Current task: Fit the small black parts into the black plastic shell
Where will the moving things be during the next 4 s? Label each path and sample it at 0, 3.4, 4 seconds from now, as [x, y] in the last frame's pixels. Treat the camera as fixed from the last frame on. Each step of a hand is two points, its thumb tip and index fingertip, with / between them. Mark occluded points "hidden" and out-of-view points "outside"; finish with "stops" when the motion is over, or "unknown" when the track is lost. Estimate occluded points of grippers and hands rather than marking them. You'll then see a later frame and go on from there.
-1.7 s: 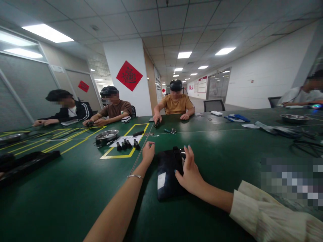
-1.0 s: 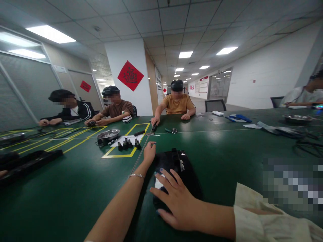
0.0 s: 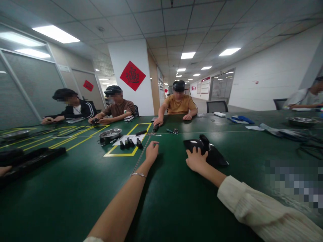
black plastic shell: [208, 153] [267, 147] [267, 147]
small black latch part: [205, 142] [253, 122] [165, 170]
right hand: [189, 159]/[187, 152] [249, 123]/[248, 123] [175, 186]/[167, 186]

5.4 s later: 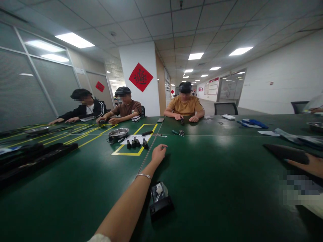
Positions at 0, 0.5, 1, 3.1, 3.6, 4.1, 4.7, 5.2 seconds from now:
black plastic shell: hidden hidden [256, 141] [196, 186] stops
small black latch part: [160, 200] [160, 200] [160, 200] [160, 200] [160, 200] [160, 200] [159, 201] [195, 160]

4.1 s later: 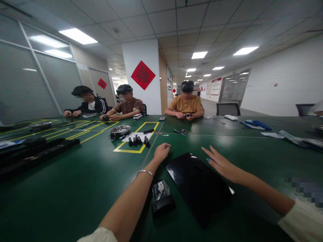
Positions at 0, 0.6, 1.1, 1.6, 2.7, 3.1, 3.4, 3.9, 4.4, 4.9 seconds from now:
black plastic shell: [198, 186] [198, 186] [198, 186] [198, 186] [198, 186] [198, 186] [198, 186] [198, 186] [201, 179] [206, 159]
small black latch part: [162, 198] [160, 198] [197, 158] [199, 157] [198, 166] [198, 166] [198, 166] [194, 161] [201, 158] hidden
left hand: [168, 148]/[170, 147] [168, 148]/[170, 147] [168, 148]/[170, 147] [168, 148]/[170, 147] [176, 149]/[176, 149] [192, 159]/[194, 154] [191, 157]/[191, 153] [181, 146]/[182, 147] [158, 137]/[160, 141] [186, 150]/[186, 152]
right hand: [207, 161]/[203, 150] [166, 217]/[157, 199] [199, 155]/[193, 144] [200, 154]/[196, 149] [207, 153]/[203, 151] [196, 150]/[193, 145] [195, 153]/[190, 149] [191, 162]/[190, 153] [200, 150]/[197, 148] [213, 154]/[208, 155]

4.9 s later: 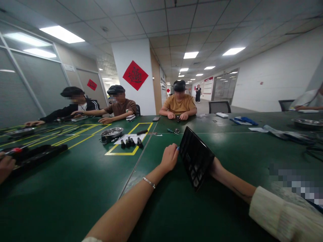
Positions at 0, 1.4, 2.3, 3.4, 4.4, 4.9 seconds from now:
left hand: [177, 149]/[178, 152] [185, 156]/[181, 164] [185, 158]/[183, 162] [184, 156]/[183, 158] stops

